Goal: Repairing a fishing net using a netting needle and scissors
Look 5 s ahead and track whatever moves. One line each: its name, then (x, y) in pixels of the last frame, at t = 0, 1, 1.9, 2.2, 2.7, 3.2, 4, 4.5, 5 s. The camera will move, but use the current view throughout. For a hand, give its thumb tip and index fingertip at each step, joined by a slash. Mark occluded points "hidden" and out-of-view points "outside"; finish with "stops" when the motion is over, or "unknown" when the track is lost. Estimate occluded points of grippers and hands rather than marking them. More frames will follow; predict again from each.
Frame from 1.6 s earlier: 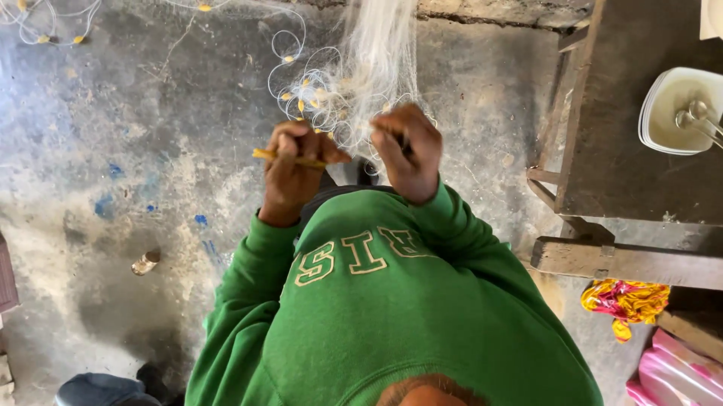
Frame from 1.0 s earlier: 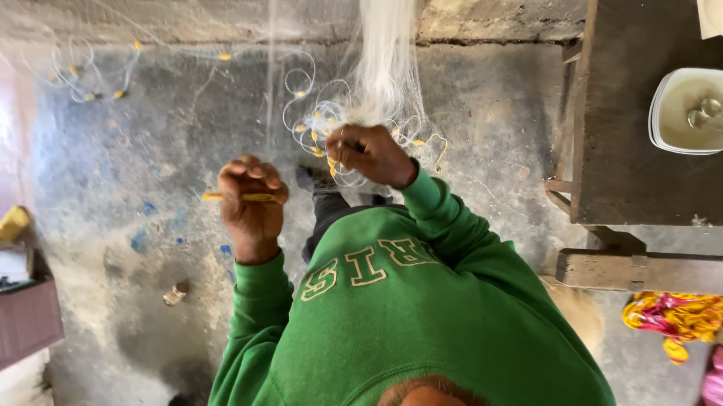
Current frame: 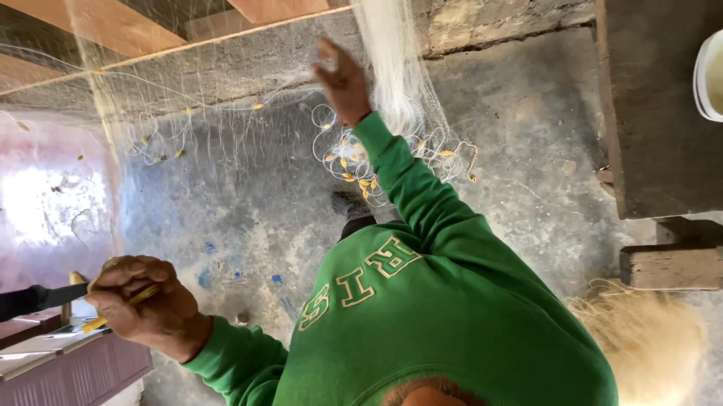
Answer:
yellow netting needle: (119, 309) (86, 253) outside (54, 167) outside outside outside outside outside
small red-handled scissors: (328, 62) (311, 88) (176, 202) (136, 235) hidden hidden hidden hidden hidden
white fishing net with yellow floats: (384, 90) (370, 90) (224, 141) (256, 125) (273, 106) (285, 98) (269, 101) (256, 93) (276, 114)
left hand: (95, 286)/(126, 271) (120, 217)/(110, 227) outside (82, 167)/(82, 157) (11, 197)/(5, 183) outside outside outside outside
right hand: (311, 70)/(315, 47) (302, 90)/(292, 62) (202, 217)/(189, 200) (142, 228)/(115, 216) (182, 176)/(163, 150) (217, 124)/(218, 107) (258, 138)/(259, 115) (275, 130)/(273, 109) (208, 181)/(186, 139)

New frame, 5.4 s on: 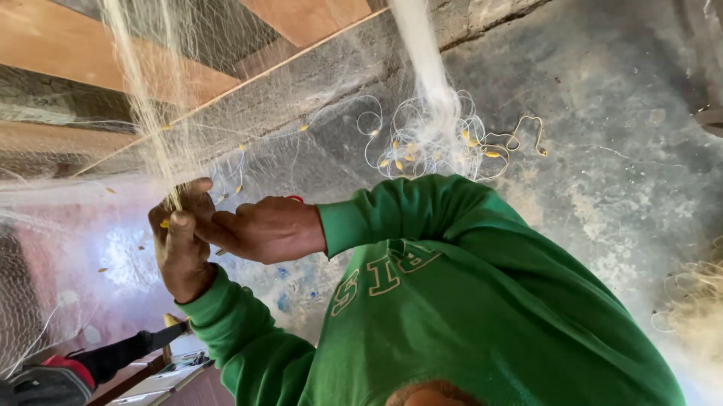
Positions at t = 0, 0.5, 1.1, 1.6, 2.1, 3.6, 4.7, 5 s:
yellow netting needle: (165, 223) (71, 246) (152, 216) (90, 245) (80, 264) (32, 268) (178, 169) (184, 159)
small red-handled scissors: (294, 201) hidden hidden hidden hidden hidden (279, 206) (331, 176)
white fishing net with yellow floats: (429, 96) (426, 100) (431, 98) (426, 94) (394, 70) (352, 100) (353, 103) (359, 99)
left hand: (173, 212)/(207, 185) (85, 209)/(112, 210) (184, 205)/(175, 188) (129, 219)/(130, 207) (126, 240)/(126, 221) (69, 233)/(66, 233) (206, 157)/(202, 153) (193, 153)/(206, 145)
right hand: (229, 234)/(193, 219) (301, 153)/(274, 135) (239, 281)/(203, 270) (260, 235)/(225, 220) (272, 110)/(225, 91) (299, 175)/(271, 161) (280, 190)/(240, 183) (301, 176)/(264, 165)

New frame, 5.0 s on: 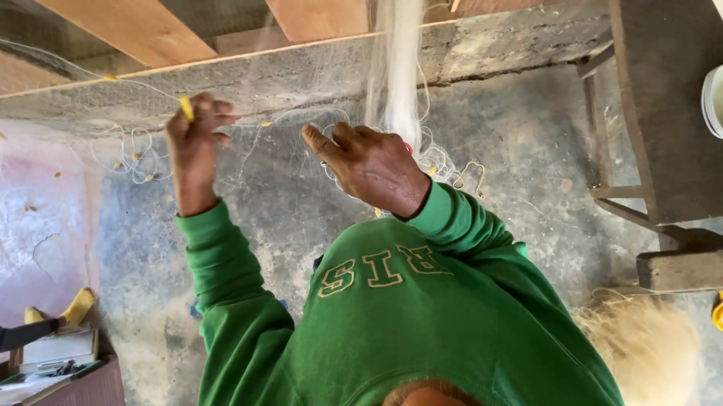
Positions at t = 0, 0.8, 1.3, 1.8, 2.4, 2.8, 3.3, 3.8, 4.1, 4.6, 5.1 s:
yellow netting needle: (186, 108) (234, 136) (226, 122) (233, 148) (237, 172) (215, 156) (243, 172) (243, 182) (251, 187) (261, 187) (251, 179)
small red-handled scissors: (367, 157) (358, 161) (332, 173) (338, 182) (339, 177) (352, 167) (389, 232) (336, 144) (326, 150) (321, 142) (330, 146)
white fishing net with yellow floats: (399, 96) (394, 98) (413, 96) (415, 94) (411, 94) (410, 90) (415, 95) (417, 78) stops
left hand: (200, 104)/(213, 101) (266, 128)/(275, 126) (275, 125)/(258, 117) (278, 129)/(259, 127) (279, 127)/(262, 144) (253, 143)/(242, 136) (278, 158)/(263, 139) (278, 179)/(256, 149) (288, 187)/(266, 151) (295, 186)/(272, 147) (287, 180)/(265, 144)
right hand: (334, 151)/(305, 129) (325, 161)/(298, 137) (329, 157)/(303, 142) (330, 163)/(305, 160) (336, 168)/(313, 168) (335, 158)/(315, 157) (380, 201)/(355, 228) (332, 150)/(332, 147) (320, 151)/(324, 149) (322, 142)/(318, 141) (335, 145)/(323, 144)

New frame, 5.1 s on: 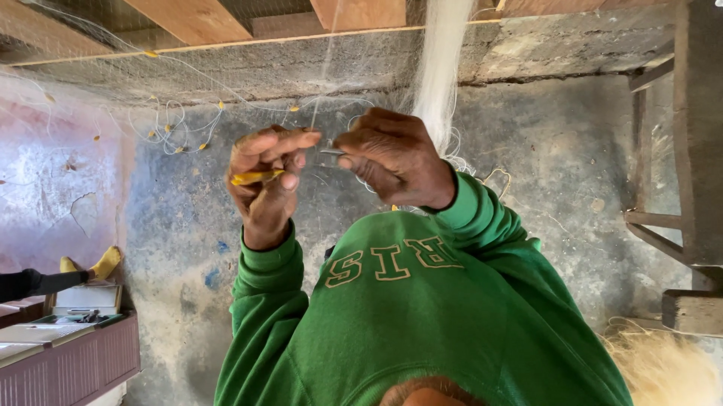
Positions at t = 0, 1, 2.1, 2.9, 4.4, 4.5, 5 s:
yellow netting needle: (256, 176) (221, 161) (217, 158) (198, 143) (227, 157) (232, 157) (259, 160)
small red-handled scissors: (337, 152) (322, 106) (317, 118) (333, 169) (378, 133) (386, 130) (412, 134)
white fishing net with yellow floats: (435, 90) (450, 88) (442, 85) (423, 109) (427, 122) stops
left hand: (292, 180)/(274, 142) (257, 164)/(239, 143) (252, 163)/(237, 138) (241, 149)/(230, 131) (278, 146)/(278, 137) (284, 146)/(284, 138) (303, 146)/(294, 139)
right hand: (341, 152)/(330, 149) (327, 105)/(332, 102) (334, 109)/(328, 112) (322, 156)/(317, 151) (337, 143)/(335, 141) (343, 138)/(342, 139) (387, 108)/(377, 110)

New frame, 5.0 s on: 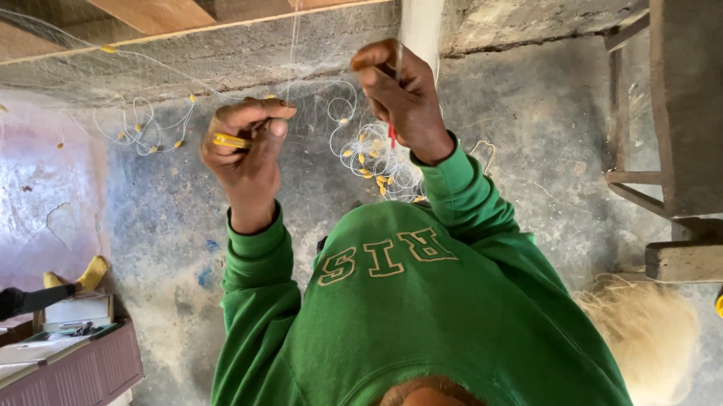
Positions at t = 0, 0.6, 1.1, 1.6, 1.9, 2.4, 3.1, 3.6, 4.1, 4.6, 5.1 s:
yellow netting needle: (232, 141) (264, 81) (315, 75) (398, 122) (411, 128) (409, 132) (486, 134) (576, 54) (520, 93) (515, 116) (498, 110)
small red-handled scissors: (395, 99) (392, 200) (393, 196) (466, 166) (448, 193) (442, 199) (488, 223) (476, 214) (454, 221) (437, 220) (438, 217)
white fishing net with yellow floats: (412, 79) (446, 100) (437, 106) (480, 126) (491, 128) (498, 131) (568, 70) (547, 104) (518, 111) (526, 94) (551, 79)
left hand: (278, 122)/(268, 115) (298, 65)/(281, 63) (351, 62)/(340, 61) (434, 107)/(419, 103) (450, 110)/(439, 109) (426, 113)/(422, 103) (510, 122)/(510, 101) (479, 127)/(473, 110) (449, 131)/(446, 130) (425, 127)/(421, 121) (424, 117)/(421, 112)
right hand: (366, 72)/(355, 76) (388, 187)/(383, 194) (402, 206)/(392, 205) (464, 167)/(452, 172) (456, 187)/(444, 194) (435, 220)/(433, 183) (480, 151)/(485, 122) (578, 93)/(597, 89) (520, 121)/(506, 85) (518, 123)/(503, 117) (499, 125)/(490, 109)

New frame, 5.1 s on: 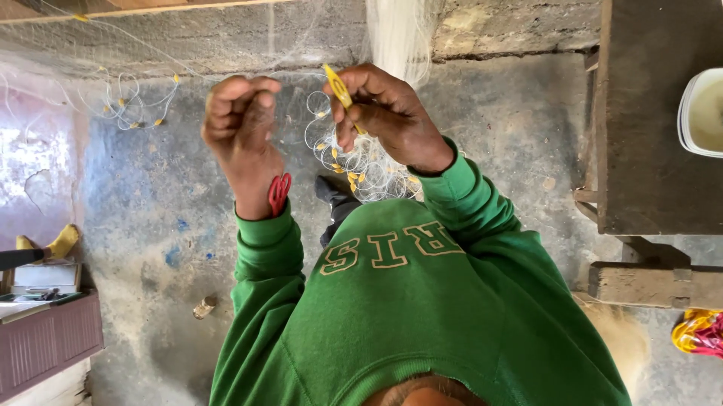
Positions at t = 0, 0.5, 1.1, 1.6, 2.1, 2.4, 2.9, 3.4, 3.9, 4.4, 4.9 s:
yellow netting needle: (341, 94) (294, 77) (342, 82) (419, 24) (317, 94) (307, 99) (317, 89) (319, 90) (357, 87) (406, 75) (449, 71)
small red-handled scissors: (279, 193) (303, 202) (301, 198) (291, 198) (302, 202) (298, 202) (300, 200) (300, 198) (297, 193) stops
white fishing net with yellow floats: (390, 68) (384, 62) (386, 62) (382, 95) (392, 78) (379, 80) (379, 84) (380, 85) (368, 71) (362, 81) (357, 92)
left hand: (265, 93)/(251, 85) (274, 141)/(257, 113) (280, 110)/(253, 104) (259, 107)/(239, 101) (273, 111)/(246, 99) (273, 112)/(242, 98) (275, 114)/(240, 99) (275, 109)/(239, 96) (274, 103)/(233, 97) (273, 102)/(227, 95) (275, 103)/(225, 96)
right hand: (349, 110)/(327, 91) (319, 96)/(301, 63) (333, 103)/(314, 90) (384, 40)/(388, 57) (312, 89)/(307, 76) (288, 101)/(285, 96) (292, 99)/(295, 106) (293, 97)/(295, 103) (334, 96)/(334, 102) (389, 83)/(385, 90) (433, 77)/(433, 85)

